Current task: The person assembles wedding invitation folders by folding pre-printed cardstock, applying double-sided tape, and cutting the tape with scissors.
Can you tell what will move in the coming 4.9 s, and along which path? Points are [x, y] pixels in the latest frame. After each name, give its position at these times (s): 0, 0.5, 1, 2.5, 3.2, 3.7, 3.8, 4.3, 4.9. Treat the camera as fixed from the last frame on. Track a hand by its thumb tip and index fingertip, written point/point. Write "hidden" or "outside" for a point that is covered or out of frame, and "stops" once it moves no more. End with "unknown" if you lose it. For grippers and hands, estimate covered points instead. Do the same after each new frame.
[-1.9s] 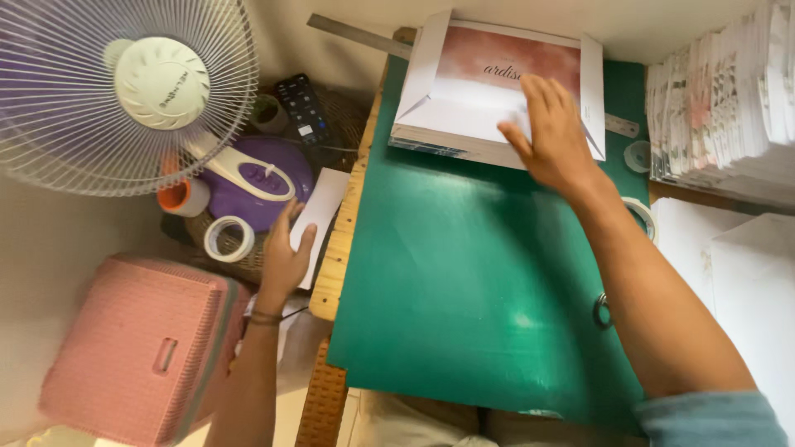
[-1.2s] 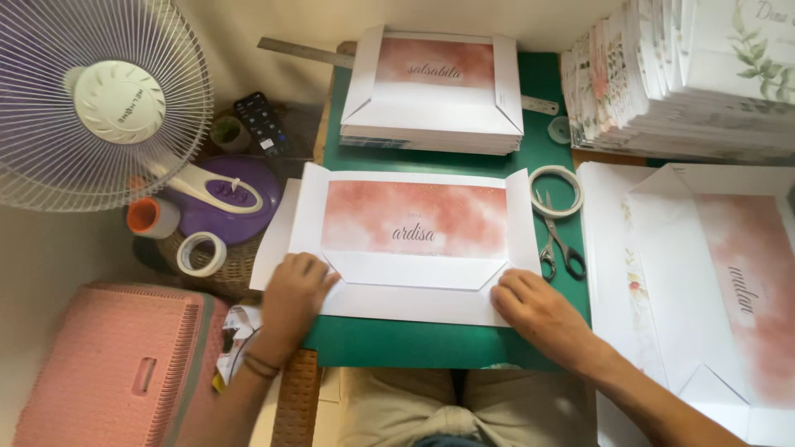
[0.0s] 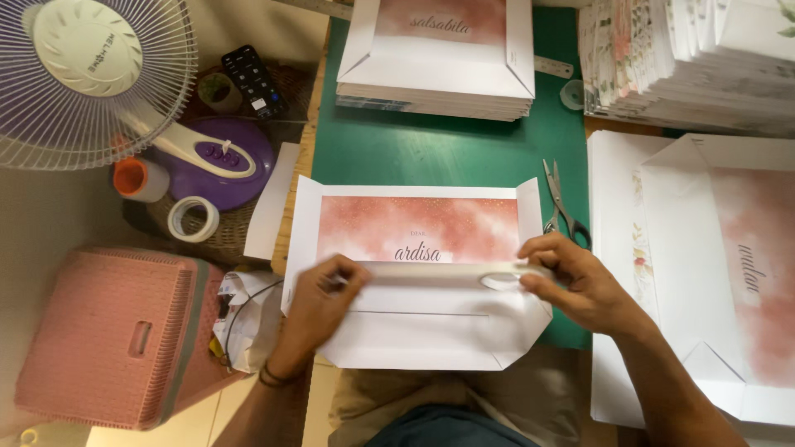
pink and white paper folder printed 'ardisa': [420, 273] [421, 274] [416, 274] [374, 257] [394, 211] [408, 206] stops
thin white double-sided tape roll: [512, 276] [536, 286] [529, 300] [454, 299] [488, 257] [492, 305] [501, 307] [527, 325] [501, 272]
black-handled scissors: [560, 211] [560, 211] [560, 211] [543, 204] [550, 206] [550, 206] [550, 206] [550, 206] [546, 213]
left hand: [371, 278]/[369, 281] [344, 251]/[322, 248] [492, 283]/[492, 256] [450, 283]/[451, 269] [442, 287]/[432, 269] [336, 280]/[331, 280] [339, 285]/[331, 285] [362, 292]/[357, 278] [485, 256]/[481, 273]
right hand: [523, 280]/[516, 271] [525, 260]/[511, 257] [534, 273]/[518, 250] [505, 275]/[509, 251] [498, 255]/[500, 252] [493, 278]/[482, 275] [495, 282]/[482, 281] [506, 306]/[484, 292] [556, 228]/[559, 214]

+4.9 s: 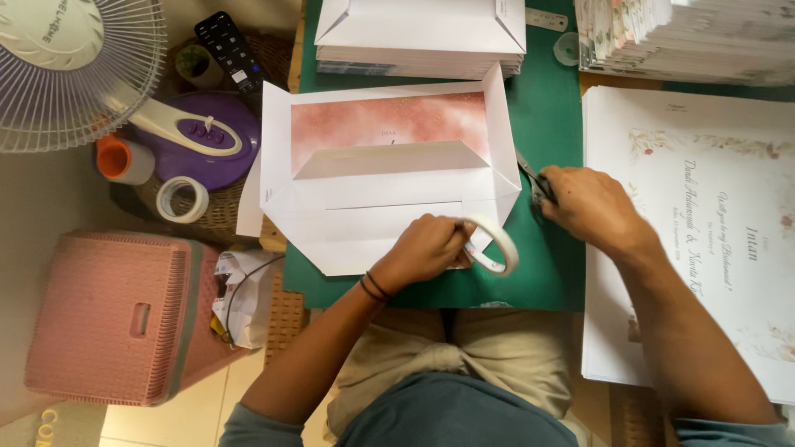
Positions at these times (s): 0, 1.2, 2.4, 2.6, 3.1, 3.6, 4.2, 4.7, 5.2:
pink and white paper folder printed 'ardisa': [390, 178] [385, 177] [405, 186] stops
thin white double-sided tape roll: [489, 245] [488, 286] [545, 140] stops
black-handled scissors: [534, 181] [535, 157] [522, 179] stops
left hand: [473, 229]/[469, 246] [480, 259]/[464, 255] [356, 219]/[311, 177] [356, 218]/[309, 174] [356, 222]/[316, 183] stops
right hand: [546, 197]/[549, 182] [544, 189]/[563, 171] [327, 169]/[330, 169] [327, 158]/[330, 160] [336, 164]/[345, 158] [342, 166]/[341, 166] [347, 174]/[343, 173] [340, 163]/[342, 161] [462, 142]/[453, 142]

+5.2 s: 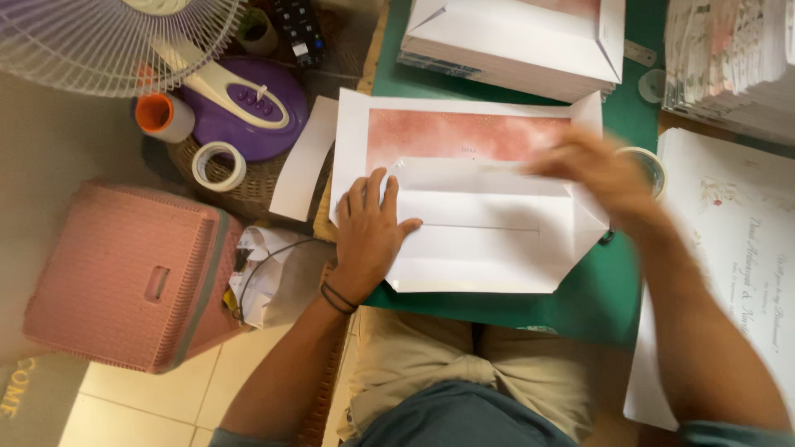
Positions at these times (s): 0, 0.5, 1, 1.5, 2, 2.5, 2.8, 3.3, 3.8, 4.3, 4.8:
pink and white paper folder printed 'ardisa': [470, 194] [464, 181] [463, 184] [467, 185] [466, 182] [468, 183] [469, 175] [468, 184] [468, 184] [468, 184] [459, 186]
white rectangular cardstock strip: [303, 159] [303, 159] [303, 159] [303, 159] [303, 159] [303, 159] [303, 159] [305, 160] [303, 164] [418, 160] [464, 216]
left hand: [419, 225]/[392, 179] [415, 213]/[395, 170] [415, 211]/[395, 167] [416, 213]/[396, 171] [416, 214]/[398, 171] [415, 213]/[395, 170] [414, 210]/[395, 167] [297, 185]/[270, 173] [298, 225]/[282, 217] [404, 266]/[397, 251] [381, 224]/[372, 192]
right hand: [553, 168]/[540, 166] [437, 287]/[434, 279] [381, 277]/[386, 270] [395, 279]/[393, 275] [420, 279]/[411, 269] [401, 262]/[401, 263] [512, 244]/[508, 243] [653, 220]/[652, 218] [660, 222]/[663, 212] [587, 278]/[598, 240] [551, 227]/[560, 199]

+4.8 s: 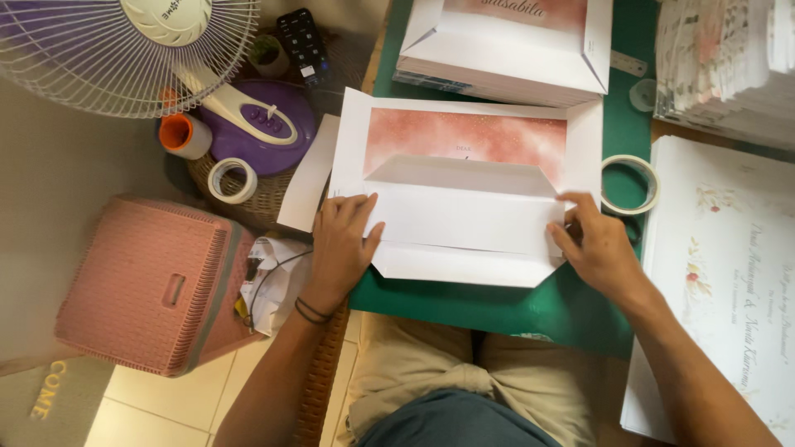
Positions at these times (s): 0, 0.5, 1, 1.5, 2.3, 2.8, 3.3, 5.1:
pink and white paper folder printed 'ardisa': [465, 192] [466, 201] [458, 198] [458, 192] [462, 190] [466, 195] [463, 192] [770, 263]
left hand: [382, 226]/[374, 196] [380, 231]/[380, 200] [375, 232]/[376, 201] [402, 235]/[406, 204] [485, 277]/[462, 227] [407, 213]/[378, 170] [380, 228]/[382, 209] [334, 115]/[305, 84]
right hand: [550, 230]/[559, 202] [546, 252]/[556, 225] [547, 248]/[559, 218] [550, 250]/[556, 223] [562, 245]/[554, 234] [412, 245]/[426, 234] [406, 243]/[428, 239] [698, 277]/[738, 279]

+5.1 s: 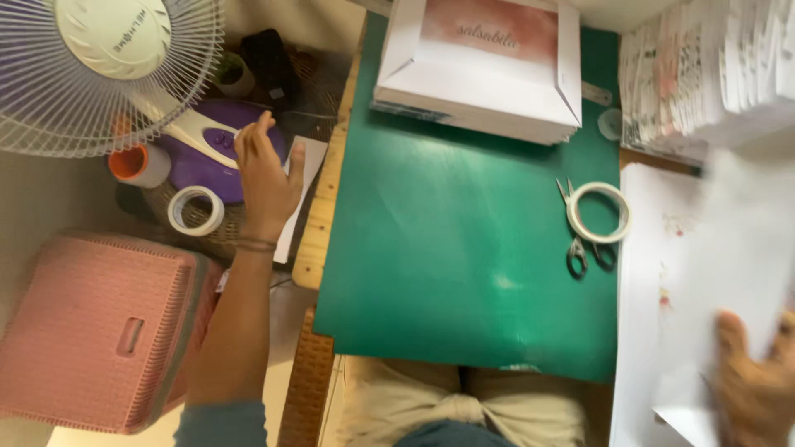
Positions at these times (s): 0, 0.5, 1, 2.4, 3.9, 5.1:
pink and white paper folder printed 'salsabila': [482, 55] [482, 55] [482, 55] [430, 248] [457, 397] [470, 380]
thin white double-sided tape roll: [599, 212] [599, 212] [599, 212] [599, 212] [505, 341] [546, 347]
left hand: [306, 147]/[272, 115] [315, 135]/[291, 90] [307, 155]/[275, 124] [387, 342]/[362, 281] [475, 442]/[476, 412] [390, 321]/[373, 322]

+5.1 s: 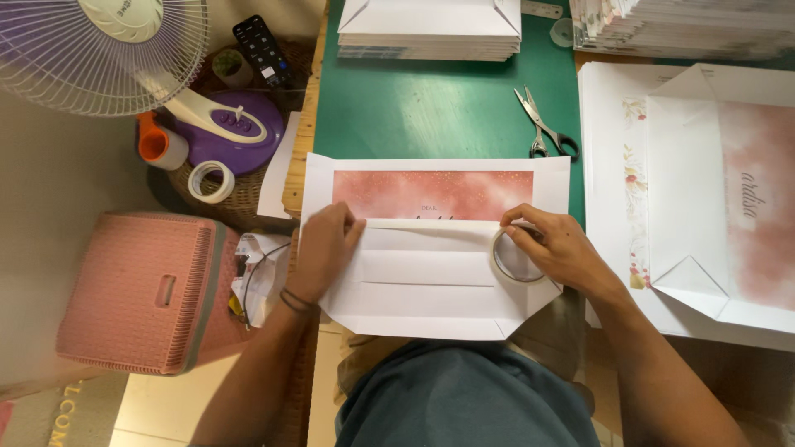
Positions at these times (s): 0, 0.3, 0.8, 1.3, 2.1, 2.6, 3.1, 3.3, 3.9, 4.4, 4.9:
pink and white paper folder printed 'salsabila': [432, 246] [428, 252] [433, 252] [380, 243] [372, 237] [371, 241] [367, 234] [368, 232] [406, 148] [405, 146] [411, 142]
thin white double-sided tape roll: [523, 252] [541, 257] [548, 263] [447, 214] [427, 155] [434, 250] [444, 270] [469, 203] [488, 194] [483, 193] [496, 238]
black-handled scissors: [543, 127] [543, 127] [543, 127] [536, 130] [508, 245] [480, 197] [509, 151] stops
left hand: [364, 220]/[350, 223] [357, 228]/[326, 204] [466, 246]/[471, 229] [437, 196]/[443, 199] [411, 165]/[428, 194] [433, 234]/[434, 224] [436, 259]/[444, 231] [413, 313]/[421, 260] [436, 226]/[426, 198] [415, 199]/[417, 205] [350, 222]/[343, 218]
right hand: [509, 230]/[506, 224] [525, 236]/[515, 230] [527, 242]/[517, 225] [543, 155]/[557, 145] [524, 255]/[500, 205] [506, 216]/[503, 190] [460, 294]/[458, 263] [496, 232]/[483, 204] [493, 198]/[495, 190] [490, 196]/[493, 192] [483, 214]/[474, 213]

